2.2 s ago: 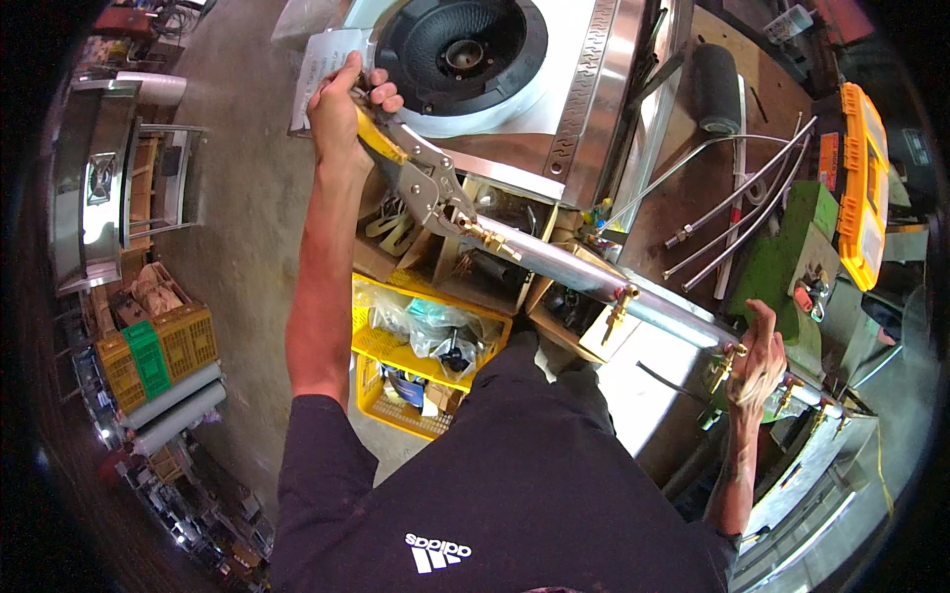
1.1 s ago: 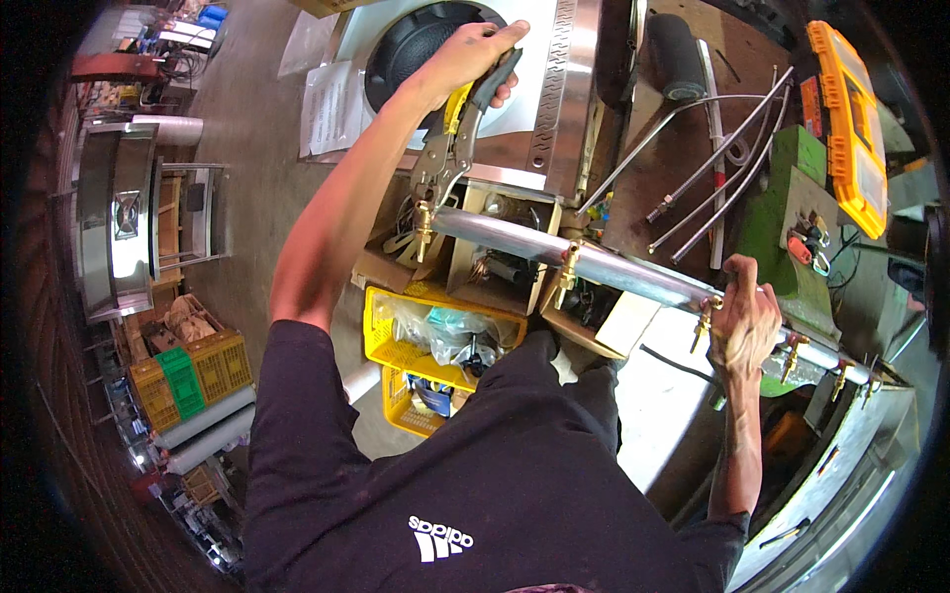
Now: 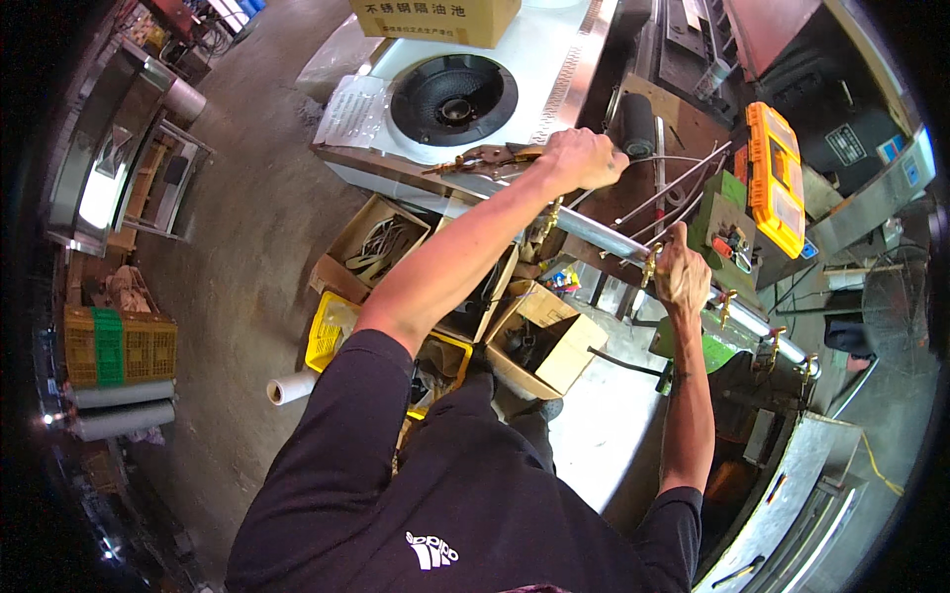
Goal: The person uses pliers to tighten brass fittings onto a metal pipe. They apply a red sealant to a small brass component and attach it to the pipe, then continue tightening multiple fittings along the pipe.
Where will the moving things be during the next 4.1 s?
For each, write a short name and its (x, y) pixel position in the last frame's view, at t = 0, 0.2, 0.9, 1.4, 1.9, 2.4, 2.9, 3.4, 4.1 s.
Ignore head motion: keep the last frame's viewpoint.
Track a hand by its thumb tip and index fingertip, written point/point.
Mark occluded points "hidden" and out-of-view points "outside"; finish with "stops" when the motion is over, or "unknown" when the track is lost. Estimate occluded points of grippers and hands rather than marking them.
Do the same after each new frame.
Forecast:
locking pliers with yellow and black handles: (506, 157) (511, 160) (513, 183) (487, 208) (474, 206) (473, 225) (471, 221) (459, 226) (454, 238)
left hand: (621, 157)/(591, 163) (621, 167)/(595, 174) (611, 226)/(591, 220) (561, 286)/(542, 275) (552, 279)/(537, 281) (494, 262)/(458, 265) (450, 274)/(449, 251) (429, 273)/(431, 251) (417, 310)/(426, 274)
right hand: (661, 246)/(674, 236) (664, 242)/(675, 234) (675, 235)/(678, 230) (673, 238)/(682, 229) (667, 239)/(683, 230) (654, 243)/(666, 222) (653, 250)/(661, 226) (664, 245)/(671, 224) (452, 252)/(418, 248)

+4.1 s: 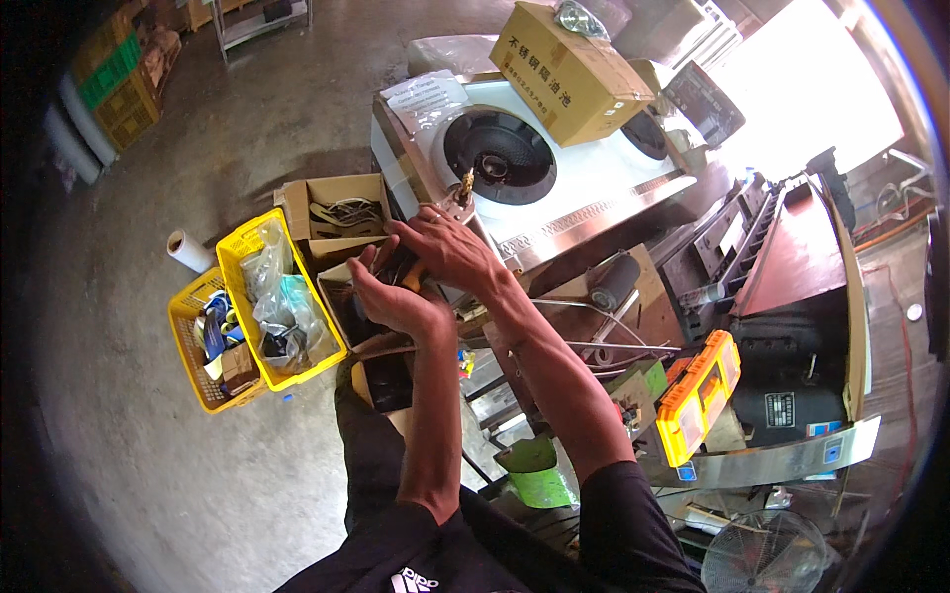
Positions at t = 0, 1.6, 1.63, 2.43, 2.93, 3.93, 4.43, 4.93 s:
locking pliers with yellow and black handles: (422, 242) (390, 181) (389, 179) (403, 190) (402, 176) (437, 153) (467, 155) (486, 163)
brass valve fitting: (466, 187) (456, 190) (458, 188) (470, 194) (464, 208) (449, 221) (444, 215) (439, 208)
left hand: (349, 265)/(377, 248) (305, 142)/(340, 142) (312, 140)/(346, 142) (330, 148)/(340, 160) (366, 111)/(363, 123) (465, 93)/(459, 96) (521, 121)/(511, 120) (547, 151)/(538, 154)
right hand: (410, 252)/(390, 224) (358, 182)/(385, 148) (361, 177)/(387, 143) (567, 395)/(605, 378) (572, 408)/(597, 384) (572, 409)/(586, 385) (564, 417)/(583, 390) (567, 409)/(585, 383)

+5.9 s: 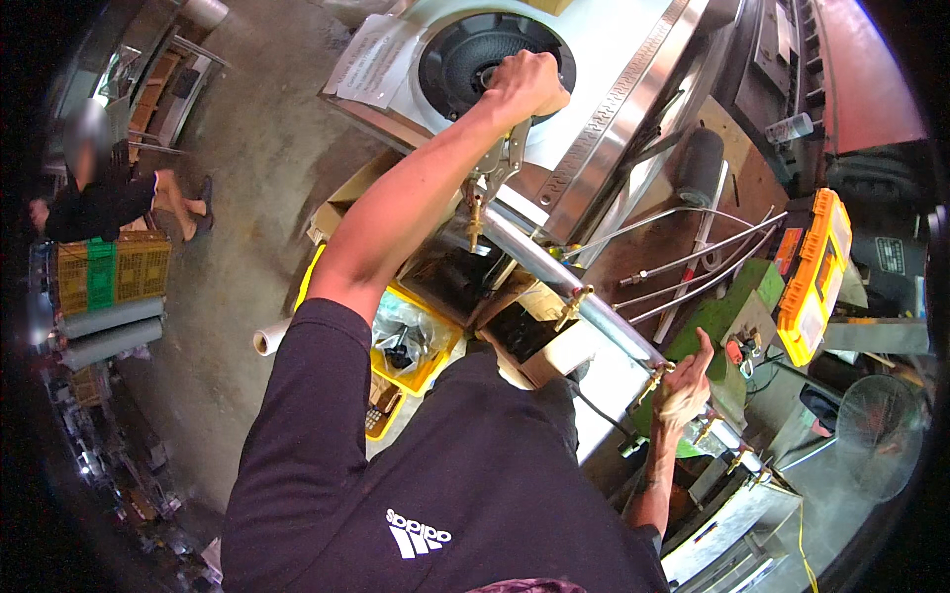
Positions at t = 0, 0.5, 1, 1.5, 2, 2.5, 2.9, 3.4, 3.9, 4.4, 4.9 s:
locking pliers with yellow and black handles: (503, 156) (519, 157) (527, 165) (535, 169) (537, 170) (538, 170) (538, 172) (508, 148) (526, 155) (556, 165) (554, 170)
brass valve fitting: (475, 225) (471, 223) (468, 225) (468, 224) (467, 226) (464, 227) (467, 226) (456, 211) (468, 219) stops
left hand: (553, 90)/(539, 81) (579, 105)/(570, 91) (595, 120)/(590, 106) (605, 133)/(605, 118) (607, 134)/(607, 121) (611, 142)/(608, 125) (610, 144)/(607, 129) (603, 149)/(587, 124) (596, 117)/(596, 121) (605, 122)/(611, 118) (604, 121)/(612, 118)
right hand: (691, 357)/(703, 327) (691, 354)/(703, 326) (691, 356)/(704, 327) (692, 355)/(704, 326) (691, 353)/(704, 326) (691, 353)/(704, 326) (690, 354)/(705, 326) (682, 346)/(698, 324) (714, 330)/(731, 300) (627, 123)/(610, 126) (630, 119)/(612, 121)

